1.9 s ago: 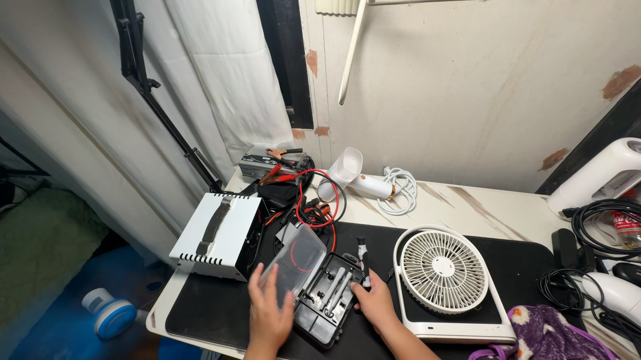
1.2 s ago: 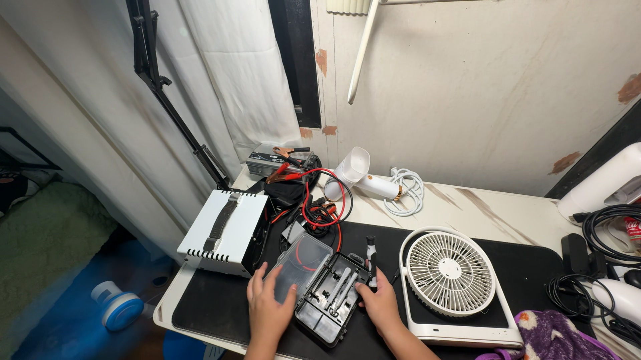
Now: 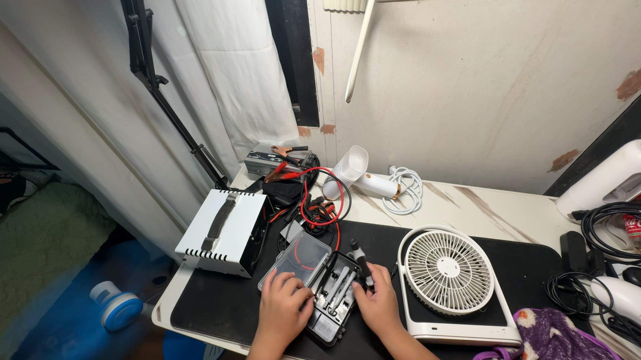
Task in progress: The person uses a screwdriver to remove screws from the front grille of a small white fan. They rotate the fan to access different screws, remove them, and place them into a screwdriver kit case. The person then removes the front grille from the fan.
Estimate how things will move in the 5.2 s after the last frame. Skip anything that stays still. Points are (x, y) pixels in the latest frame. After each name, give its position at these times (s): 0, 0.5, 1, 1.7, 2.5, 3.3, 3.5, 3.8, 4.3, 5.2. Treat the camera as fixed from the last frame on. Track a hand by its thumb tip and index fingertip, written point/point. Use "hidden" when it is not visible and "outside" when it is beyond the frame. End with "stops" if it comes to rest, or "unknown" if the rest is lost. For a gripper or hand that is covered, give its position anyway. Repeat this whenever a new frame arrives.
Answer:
black and silver screwdriver: (363, 266) (357, 272) (356, 271) (356, 272) (359, 272) (322, 306) (321, 299) (329, 297) (329, 297) (346, 290)
black tweezers: hidden hidden hidden hidden hidden (312, 268) (320, 272) (332, 286) (338, 290) (416, 266)
left hand: (312, 298)/(309, 294) (310, 304)/(307, 295) (324, 310)/(320, 306) (325, 309)/(319, 309) (309, 303)/(307, 299) (284, 280)/(287, 277) (294, 283)/(296, 280) (306, 287)/(306, 285) (322, 292)/(321, 284) (327, 284)/(327, 278)
right hand: (354, 284)/(360, 263) (358, 280)/(358, 270) (359, 280)/(358, 270) (359, 280)/(358, 270) (358, 281)/(357, 271) (341, 308)/(333, 296) (341, 301)/(340, 285) (354, 286)/(363, 264) (351, 293)/(352, 291) (432, 275)/(428, 267)

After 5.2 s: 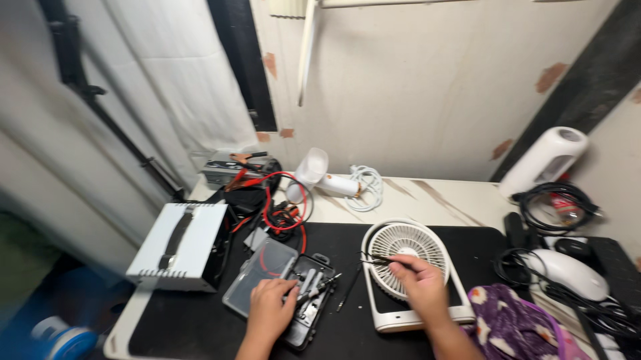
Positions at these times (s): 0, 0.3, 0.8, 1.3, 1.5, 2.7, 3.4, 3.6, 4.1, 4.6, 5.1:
black and silver screwdriver: (314, 292) (317, 283) (300, 298) (300, 298) (300, 298) (300, 298) (300, 298) (300, 298) (300, 298) (311, 293) (328, 280)
black tweezers: (379, 259) (435, 270) hidden hidden hidden (407, 249) (403, 249) (405, 248) (387, 266) (365, 286) (340, 310)
small white fan: (411, 273) (411, 273) (411, 273) (407, 269) (407, 269) (402, 266) (403, 267) (403, 266) (396, 262) (407, 265) (407, 265)
left hand: (295, 288)/(295, 282) (312, 286)/(308, 275) (374, 305)/(370, 291) (393, 300)/(378, 262) (391, 300)/(377, 263) (388, 297)/(374, 261) (388, 297)/(375, 264) (389, 298)/(375, 264) (377, 293)/(371, 270) (299, 310)/(295, 291) (311, 294)/(308, 277)
right hand: (393, 267)/(389, 259) (427, 278)/(427, 272) (422, 273)/(410, 261) (415, 276)/(412, 271) (425, 263)/(420, 256) (413, 252)/(415, 251) (407, 249)/(411, 247) (409, 249)/(412, 248) (393, 246)/(388, 235) (345, 318)/(342, 312) (356, 291)/(354, 275)

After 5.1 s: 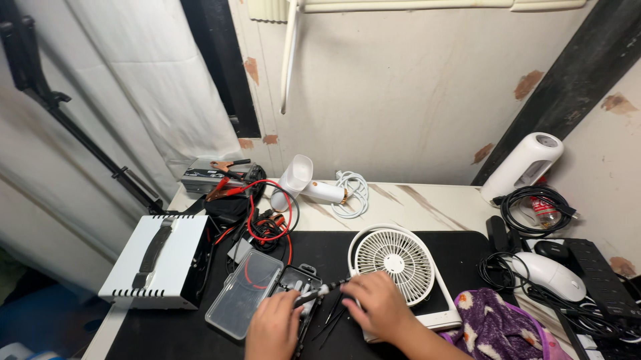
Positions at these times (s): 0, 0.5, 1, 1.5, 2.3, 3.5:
black and silver screwdriver: (317, 293) (428, 237) (423, 238) (412, 228) (436, 228) (397, 205)
left hand: (300, 308)/(296, 291) (385, 289)/(364, 245) (396, 308)/(362, 251) (396, 306)/(357, 250) (396, 304)/(354, 250) (391, 296)/(351, 256)
right hand: (345, 304)/(344, 287) (410, 243)/(412, 235) (405, 246)/(409, 237) (394, 238)/(400, 237) (418, 229)/(421, 228) (383, 214)/(390, 213)

